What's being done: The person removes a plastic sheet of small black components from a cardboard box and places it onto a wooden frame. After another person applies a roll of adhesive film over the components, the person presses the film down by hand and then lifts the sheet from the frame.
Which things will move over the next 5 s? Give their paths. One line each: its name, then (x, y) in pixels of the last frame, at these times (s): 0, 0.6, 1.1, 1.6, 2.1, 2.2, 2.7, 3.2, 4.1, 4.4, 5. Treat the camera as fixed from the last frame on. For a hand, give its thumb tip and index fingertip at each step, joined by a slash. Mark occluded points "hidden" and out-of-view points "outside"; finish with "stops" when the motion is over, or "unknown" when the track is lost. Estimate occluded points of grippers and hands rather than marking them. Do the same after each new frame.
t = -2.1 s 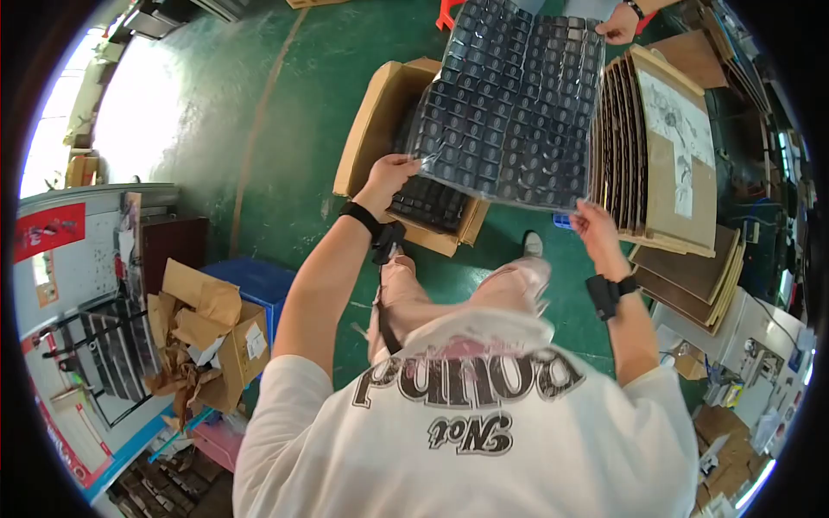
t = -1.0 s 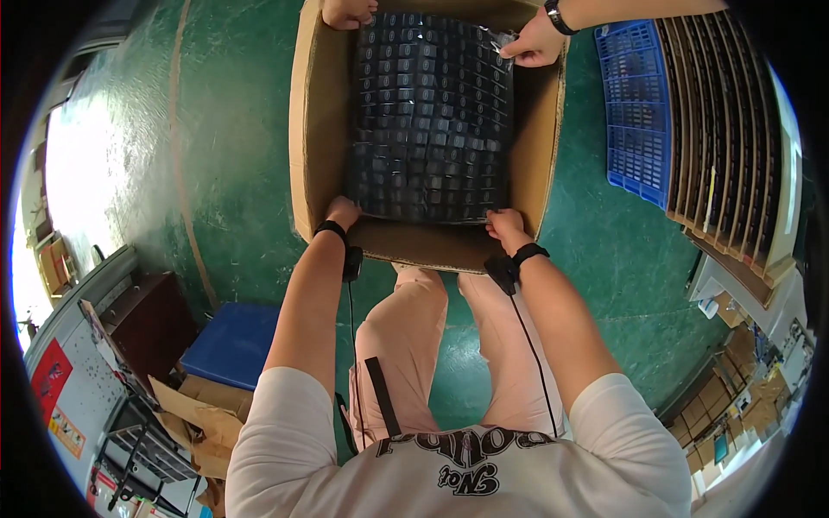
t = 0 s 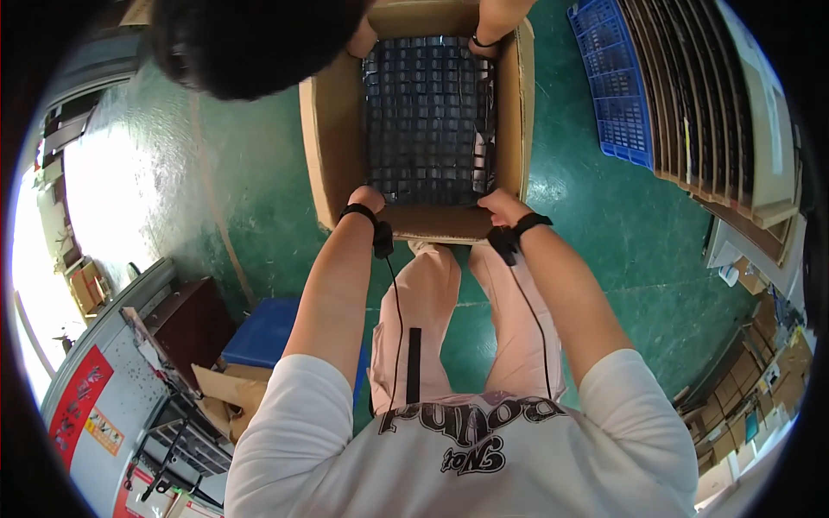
wooden board with white paper patches: (769, 123) (769, 123) (769, 123) hidden hidden hidden hidden hidden (771, 174) (784, 184) hidden
left hand: (377, 207)/(372, 209) (315, 281)/(311, 280) (515, 227)/(502, 230) (745, 218)/(749, 203) (809, 261)/(808, 244) unknown
right hand: (481, 202)/(485, 210) (592, 417)/(595, 415) (631, 375)/(631, 376) (756, 257)/(749, 253) unknown

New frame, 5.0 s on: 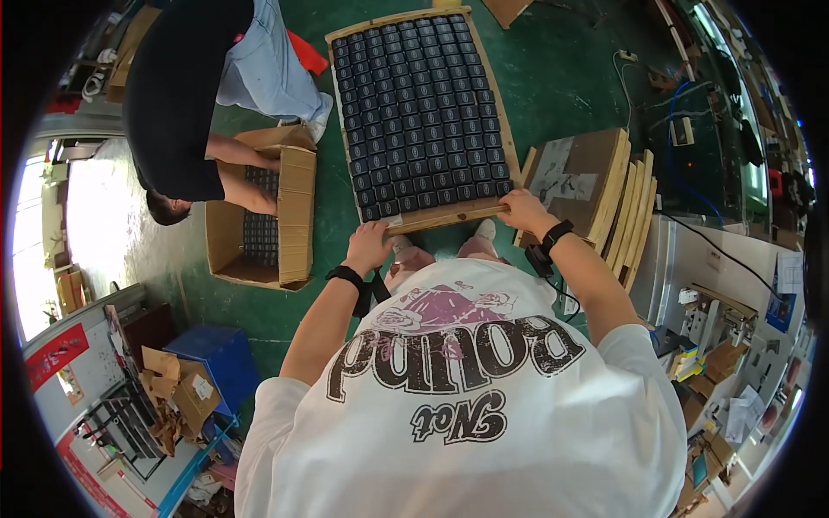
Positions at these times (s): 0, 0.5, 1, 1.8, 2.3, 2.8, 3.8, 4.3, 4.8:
plastic sheet of small black components: (260, 225) (260, 225) (260, 225) (260, 225) (260, 225) (260, 225) (288, 214) (292, 215) (263, 215)
left hand: (391, 241)/(386, 226) (392, 241)/(382, 223) (387, 243)/(378, 226) (335, 323)/(328, 323) (325, 359)/(321, 359) (316, 393)/(318, 393) (406, 455)/(411, 456) (403, 453)/(408, 454) (340, 414)/(344, 415)

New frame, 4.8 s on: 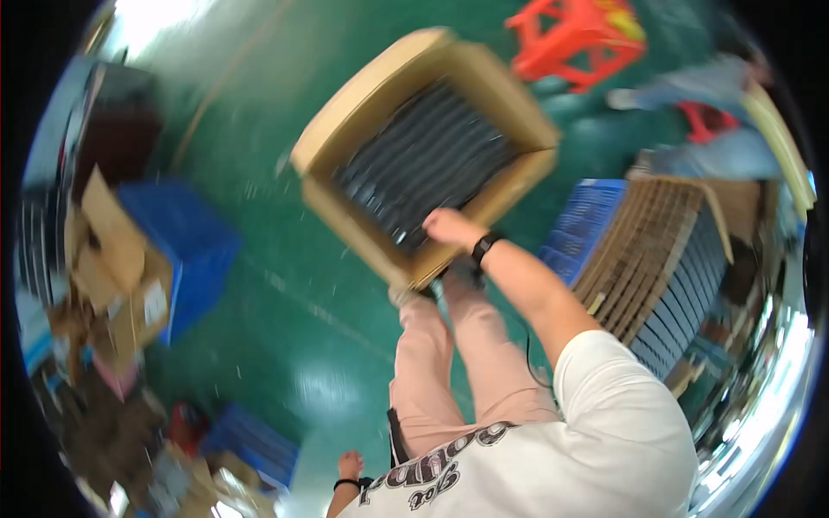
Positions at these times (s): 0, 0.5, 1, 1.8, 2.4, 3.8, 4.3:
yellowish roll of adhesive film: (780, 145) (780, 145) (780, 145) (744, 219) (758, 241) (770, 287) (770, 287)
clear adhesive film sheet: hidden hidden hidden hidden (796, 333) (727, 343) (690, 330)
left hand: (356, 446)/(358, 447) (331, 237)/(330, 242) (775, 329)/(795, 318) (786, 297)/(799, 292) (781, 307)/(792, 301) (690, 361)/(694, 359) (628, 382)/(632, 377)
right hand: (429, 232)/(425, 231) (633, 388)/(631, 380) (753, 380)/(765, 378) (777, 346)/(780, 347) (798, 345)/(799, 342) (704, 385)/(705, 383) (657, 398)/(658, 396)

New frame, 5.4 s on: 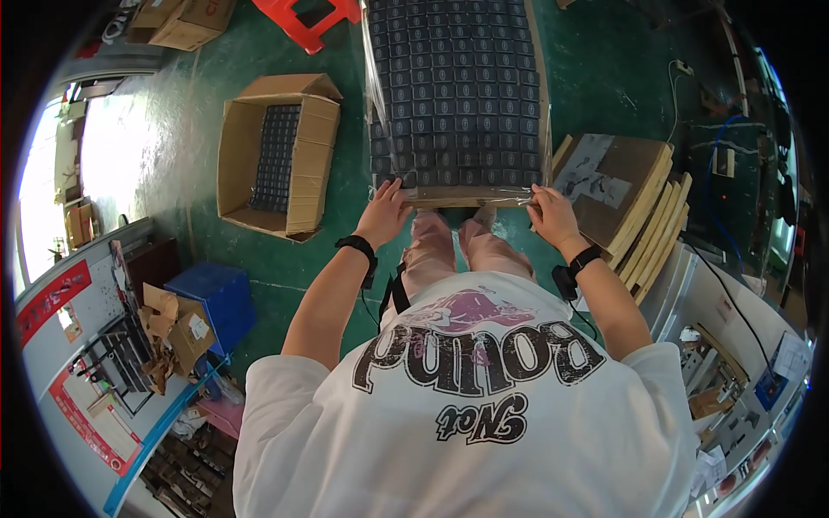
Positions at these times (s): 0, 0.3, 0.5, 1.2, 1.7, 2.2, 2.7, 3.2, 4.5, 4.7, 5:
left hand: (406, 208)/(401, 196) (408, 207)/(402, 190) (408, 208)/(402, 190) (399, 195)/(391, 184) (376, 177)/(367, 170) (401, 183)/(394, 159) (392, 188)/(383, 161) (387, 198)/(381, 173) (387, 200)/(380, 179) (376, 202)/(369, 182) (376, 193)/(376, 176)
right hand: (532, 206)/(534, 197) (533, 209)/(534, 192) (530, 203)/(532, 188) (524, 187)/(533, 183) (527, 187)/(536, 184) (527, 189)/(535, 184) (527, 188)/(536, 185) (527, 188)/(535, 185) (527, 205)/(534, 203) stops

